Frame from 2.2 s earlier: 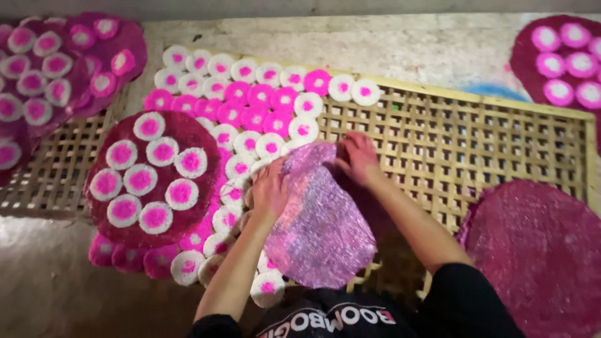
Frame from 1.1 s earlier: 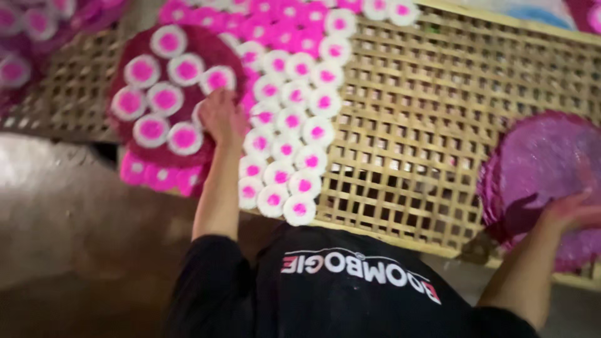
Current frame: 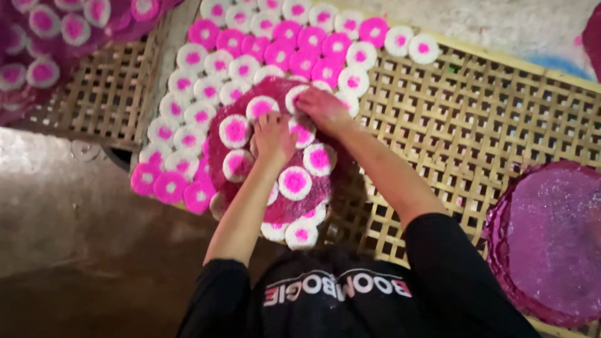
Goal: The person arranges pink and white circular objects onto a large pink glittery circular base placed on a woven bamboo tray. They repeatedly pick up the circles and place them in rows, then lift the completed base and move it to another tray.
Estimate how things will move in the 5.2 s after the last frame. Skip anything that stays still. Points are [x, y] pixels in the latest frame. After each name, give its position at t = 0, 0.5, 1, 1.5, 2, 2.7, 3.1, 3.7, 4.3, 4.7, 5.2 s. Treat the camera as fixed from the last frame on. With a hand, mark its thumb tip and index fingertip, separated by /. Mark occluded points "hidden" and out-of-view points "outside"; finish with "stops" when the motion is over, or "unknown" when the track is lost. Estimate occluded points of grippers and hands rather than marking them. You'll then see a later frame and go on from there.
white disc with pink center: [299, 99] [386, 61] [384, 63] [366, 62] stops
white disc with pink center: [300, 132] [306, 131] [314, 114] [346, 92] [369, 87] [400, 69] [396, 64] [394, 60] [378, 71] stops
white disc with pink center: [319, 159] [319, 159] [319, 159] [319, 159] [319, 159] [319, 159] [319, 159] [319, 159] [319, 159] [292, 157] [299, 164]
white disc with pink center: [262, 111] [262, 111] [262, 111] [262, 111] [253, 111] [256, 105] [256, 98] [259, 91] [291, 85] [336, 82] [346, 91]
left hand: [296, 134]/[286, 118] [303, 130]/[298, 123] [312, 123]/[307, 117] [341, 111]/[336, 100] [251, 123]/[239, 104] [254, 112]/[246, 101] [253, 112]/[245, 99] [255, 111]/[248, 99] [294, 119]/[292, 105] [295, 158]/[292, 137] [302, 165]/[297, 161]
right hand: [304, 111]/[299, 105] [392, 63]/[390, 61] [386, 65]/[397, 59] [363, 90]/[352, 93] [374, 92]/[383, 87] [403, 74]/[411, 64] [415, 52]/[420, 38] [393, 58]/[387, 48] [325, 104]/[312, 109] [349, 91]/[352, 75] [347, 108]/[350, 103]

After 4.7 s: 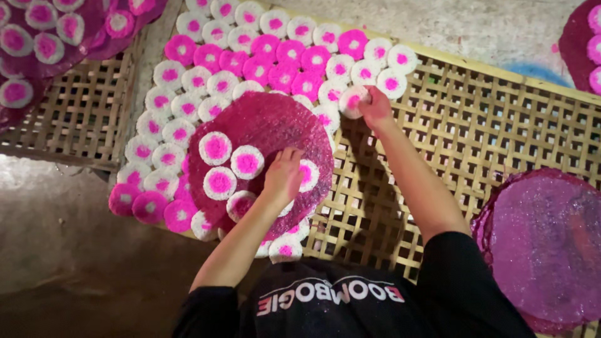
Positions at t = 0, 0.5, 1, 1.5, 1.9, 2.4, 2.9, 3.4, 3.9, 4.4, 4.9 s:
white disc with pink center: [305, 175] [314, 184] [376, 120] [393, 118] [400, 127] stops
white disc with pink center: [354, 101] [373, 118] stops
white disc with pink center: [247, 161] [247, 161] [254, 163] [262, 164] [335, 154] [366, 127] [365, 137] stops
white disc with pink center: [215, 148] [215, 148] [215, 148] [215, 148] [215, 148] [241, 146] [302, 156] [403, 140] [385, 146] stops
white disc with pink center: [285, 205] [285, 205] [285, 205] [285, 205] [285, 205] [285, 205] [285, 205] [307, 200] [302, 202] [365, 184] [358, 146]
left hand: [305, 172]/[303, 152] [313, 181]/[307, 176] [276, 156]/[269, 135] [263, 161]/[257, 154] [332, 174]/[326, 161] [237, 154]/[222, 137] [303, 164]/[296, 132] [301, 203]/[302, 181] [307, 201]/[303, 196] [233, 136]/[216, 118] [197, 140]/[183, 125]
right hand: [358, 103]/[361, 88] [358, 123]/[361, 118] [382, 118]/[384, 106] [398, 117]/[410, 102] [346, 149]/[339, 146] [371, 126]/[376, 116] [335, 142]/[320, 144] [405, 134]/[409, 121] [375, 149]/[378, 146] [375, 180]/[375, 168] [370, 144]/[372, 132]

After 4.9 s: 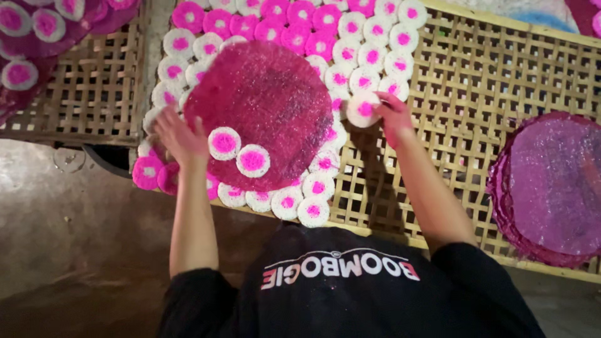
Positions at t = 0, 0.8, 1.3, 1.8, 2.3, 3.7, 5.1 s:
dark red round plastic sheet: [257, 115] [257, 115] [257, 115] [257, 115] [264, 129] [518, 104] hidden
white disc with pink center: [224, 143] [266, 138] [380, 112] [388, 120] [388, 120] hidden hidden
white disc with pink center: [253, 161] [251, 162] [250, 163] [263, 163] [367, 140] hidden hidden
left hand: [199, 119]/[183, 105] [276, 150]/[265, 139] [245, 165]/[232, 142] [267, 169]/[262, 161] [312, 173]/[304, 144] [316, 172]/[313, 161] [168, 268]/[156, 261]
right hand: [375, 107]/[376, 94] [324, 143]/[312, 144] [382, 114]/[387, 101] [361, 133]/[366, 127] [371, 142]/[371, 131] [566, 127]/[585, 120] [238, 180]/[233, 166]

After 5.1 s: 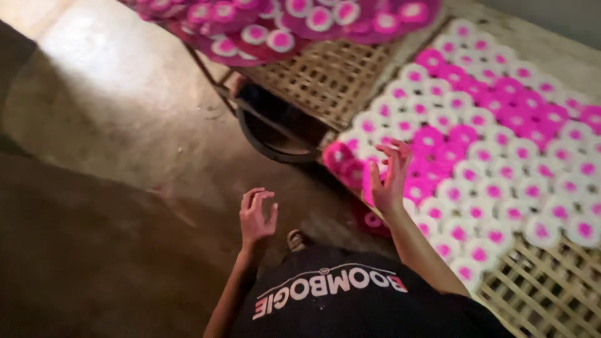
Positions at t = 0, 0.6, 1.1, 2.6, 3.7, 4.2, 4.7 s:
pink round plastic sheet: hidden [208, 5] [213, 2] [344, 27] [379, 52] [439, 147] [400, 123]
pink disc with white center: hidden hidden outside [381, 46] [408, 68] [480, 172] [500, 188]
pink disc with white center: hidden hidden outside [385, 10] [421, 43] [494, 150] [504, 159]
pink disc with white center: hidden hidden [259, 28] [352, 64] [376, 84] [439, 176] [466, 194]
pink disc with white center: hidden hidden [228, 4] [352, 30] [389, 54] [455, 150] [469, 164]
pink disc with white center: hidden hidden [231, 36] [320, 68] [346, 76] [400, 148] [363, 131]
pink disc with white center: hidden hidden outside outside [402, 27] [471, 128] [421, 99]
pink disc with white center: hidden hidden [202, 4] [307, 14] [368, 22] [445, 108] hidden
pink disc with white center: hidden hidden [175, 2] outside [387, 14] [459, 107] [404, 89]
pink disc with white center: hidden hidden [203, 34] [321, 33] [365, 48] [430, 129] [368, 107]
left hand: [277, 206]/[273, 195] [244, 144]/[238, 131] [190, 39]/[187, 31] outside [356, 3]/outside [433, 77]/[435, 73] [471, 142]/[477, 137]
right hand: [375, 164]/[381, 149] [343, 104]/[344, 99] [287, 48]/[287, 46] [408, 32]/[409, 34] [435, 62]/[443, 55] [523, 175]/[525, 176] [500, 236]/[510, 234]

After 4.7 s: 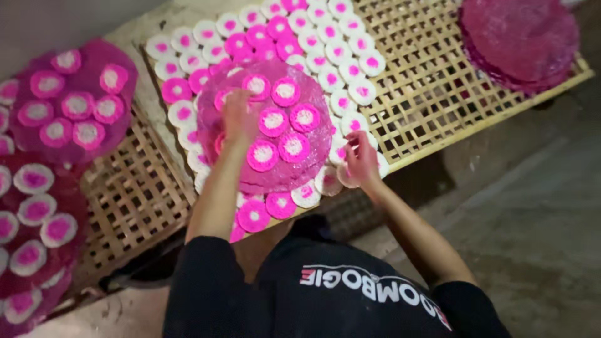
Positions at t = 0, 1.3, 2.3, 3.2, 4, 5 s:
pink disc with white center: [304, 117] [318, 122] [308, 126] stops
pink disc with white center: [285, 91] [216, 131] [292, 157] stops
pink disc with white center: [293, 147] [293, 147] [210, 189] [306, 179] hidden [299, 188]
pink disc with white center: [273, 121] [273, 121] [273, 121] [185, 158] [216, 149] [302, 212]
pink disc with white center: [262, 154] [262, 154] [262, 154] [262, 154] [262, 154] [164, 206]
left hand: [252, 106]/[251, 98] [214, 132]/[201, 125] [208, 190]/[188, 182] [196, 165]/[176, 156] [225, 162]/[207, 150] [193, 195]/[186, 187]
right hand: [345, 147]/[348, 138] [323, 119]/[324, 104] [296, 156]/[294, 140] [308, 178]/[305, 166] [287, 168]/[281, 162] [308, 208]/[302, 194]

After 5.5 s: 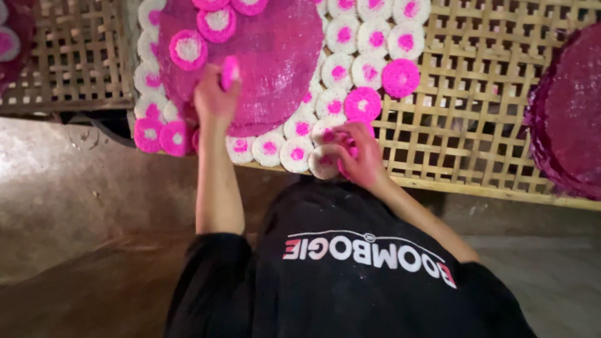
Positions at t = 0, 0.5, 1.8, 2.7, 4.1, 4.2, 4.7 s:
pink disc with white center: [229, 72] [393, 120] hidden [405, 126] stops
pink disc with white center: [249, 3] [249, 3] [390, 115] hidden [395, 152] stops
pink disc with white center: [216, 23] [216, 23] [216, 23] [270, 51] [391, 177] stops
pink disc with white center: [244, 2] [244, 2] [244, 2] [244, 2] [315, 28] [377, 64] outside
pink disc with white center: [188, 50] [188, 50] [188, 50] [188, 50] [188, 50] [188, 50] [247, 38]
left hand: [238, 86]/[229, 82] [300, 84]/[294, 69] [359, 115]/[352, 91] [275, 68]/[264, 38] [305, 38]/[301, 28] [351, 79]/[351, 59] [240, 42]/[207, 28]
right hand: [335, 145]/[337, 128] [396, 118]/[401, 105] [408, 113]/[407, 107] [387, 140]/[391, 126] [389, 117]/[383, 108] [394, 91]/[385, 85] [537, 3]/outside

